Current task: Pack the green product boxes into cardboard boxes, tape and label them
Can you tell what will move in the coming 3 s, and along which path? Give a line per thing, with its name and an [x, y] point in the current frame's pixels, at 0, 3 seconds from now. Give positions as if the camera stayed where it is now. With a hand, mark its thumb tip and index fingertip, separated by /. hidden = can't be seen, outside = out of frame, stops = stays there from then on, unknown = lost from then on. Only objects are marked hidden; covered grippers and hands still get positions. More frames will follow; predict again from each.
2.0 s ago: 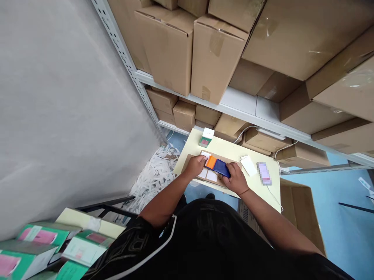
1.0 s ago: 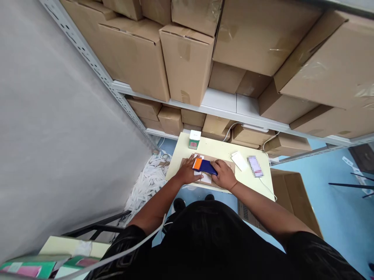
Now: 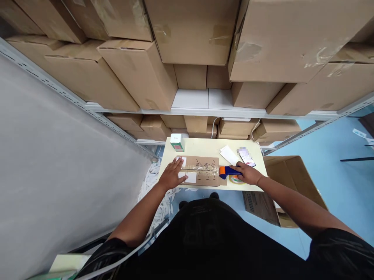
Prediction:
blue and orange tape dispenser: [230, 173] [240, 180]
left hand: [187, 177]/[183, 160] [179, 186]/[180, 174]
right hand: [238, 176]/[229, 167] [220, 182]/[221, 179]

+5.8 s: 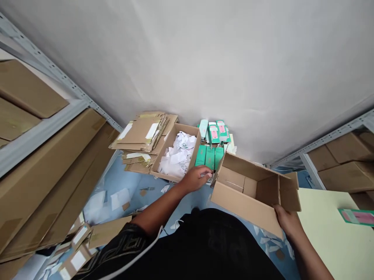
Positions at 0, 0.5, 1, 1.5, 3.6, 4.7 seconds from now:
small cardboard shipping box: [252, 191] [220, 183] [215, 180] [231, 189] outside outside
green product box: [358, 217] [358, 217] [358, 217] [358, 217] [365, 205] [333, 244]
white packing paper piece: hidden [180, 164] [174, 150] [201, 190] stops
left hand: [211, 175]/[213, 174] [180, 165]/[180, 156] [172, 148]/[173, 147] [217, 171]/[221, 165] outside [373, 229]/[373, 225]
right hand: [274, 203]/[271, 202] [240, 190]/[239, 193] [237, 187]/[235, 192] [256, 207]/[252, 209] outside outside

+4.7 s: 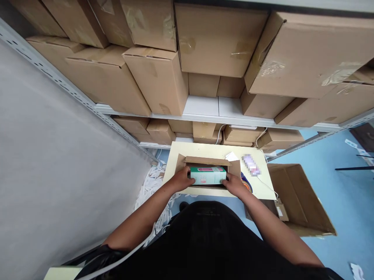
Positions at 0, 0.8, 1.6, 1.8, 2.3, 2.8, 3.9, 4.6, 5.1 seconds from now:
small cardboard shipping box: [208, 174] [207, 179] [192, 260] outside outside outside outside outside outside
green product box: [208, 175] outside stops
left hand: [193, 180]/[191, 175] [187, 182]/[186, 172] outside outside outside outside outside unknown
right hand: [222, 181]/[222, 180] [226, 181]/[226, 181] [206, 212]/[208, 214] [191, 247]/[193, 247] outside outside outside outside outside

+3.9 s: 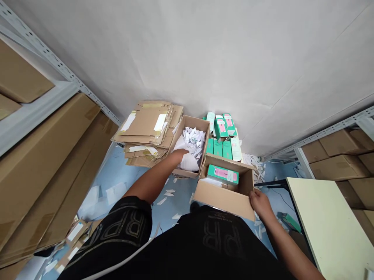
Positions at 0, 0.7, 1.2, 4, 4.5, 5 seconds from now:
small cardboard shipping box: [227, 187] [224, 187] [225, 187] outside outside outside
crumpled white paper wad: hidden [204, 133] [227, 177] [373, 230] stops
left hand: [191, 157]/[190, 154] [196, 137]/[198, 134] [215, 182]/[220, 179] outside outside outside

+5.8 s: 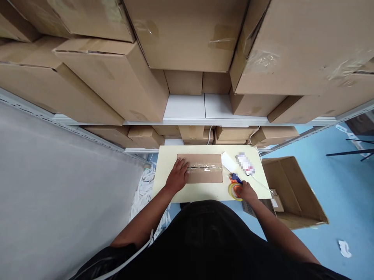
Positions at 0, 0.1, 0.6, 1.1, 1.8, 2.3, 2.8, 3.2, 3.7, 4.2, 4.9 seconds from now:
small cardboard shipping box: [200, 168] [200, 168] [200, 169] [195, 173] [195, 173] [196, 172] [199, 171] [199, 170] [200, 168] [199, 167] [192, 177]
blue and orange tape dispenser: [236, 187] [236, 187] [236, 186] [192, 164] [204, 165] [197, 167] [197, 166] [216, 165] [229, 167] [235, 182] [217, 174]
left hand: [188, 171]/[190, 164] [188, 172]/[190, 164] [189, 174]/[195, 170] [181, 158]/[188, 163] [157, 165]/[161, 170] [180, 169]/[177, 168] [191, 175]/[187, 160] [191, 174]/[186, 159] [192, 174]/[187, 159] [178, 182]/[174, 167] [174, 174]/[171, 177]
right hand: [238, 187]/[241, 184] [237, 186]/[240, 184] [241, 187]/[242, 184] [204, 167]/[201, 158] [215, 167]/[211, 159] [207, 169]/[206, 162] [206, 169]/[202, 158] [225, 169]/[221, 157] [235, 172]/[230, 160] [236, 187]/[232, 181] [220, 179]/[217, 175]

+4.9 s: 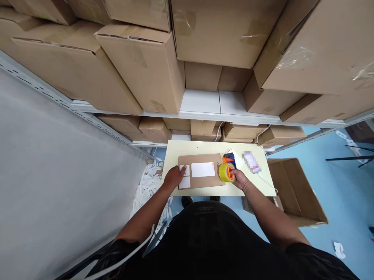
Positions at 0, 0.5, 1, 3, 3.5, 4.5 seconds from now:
small cardboard shipping box: [201, 171] [197, 169] [197, 169] [196, 181] [199, 172] [200, 173]
blue and orange tape dispenser: [227, 168] [233, 178] [242, 189] hidden [224, 197] [217, 204]
left hand: [185, 166]/[181, 169] [226, 166]/[225, 174] [239, 178]/[235, 183] [187, 212]/[193, 188] [208, 197]/[205, 177] [222, 190]/[216, 170]
right hand: [230, 174]/[226, 170] [239, 187]/[240, 172] [248, 198]/[249, 182] unknown

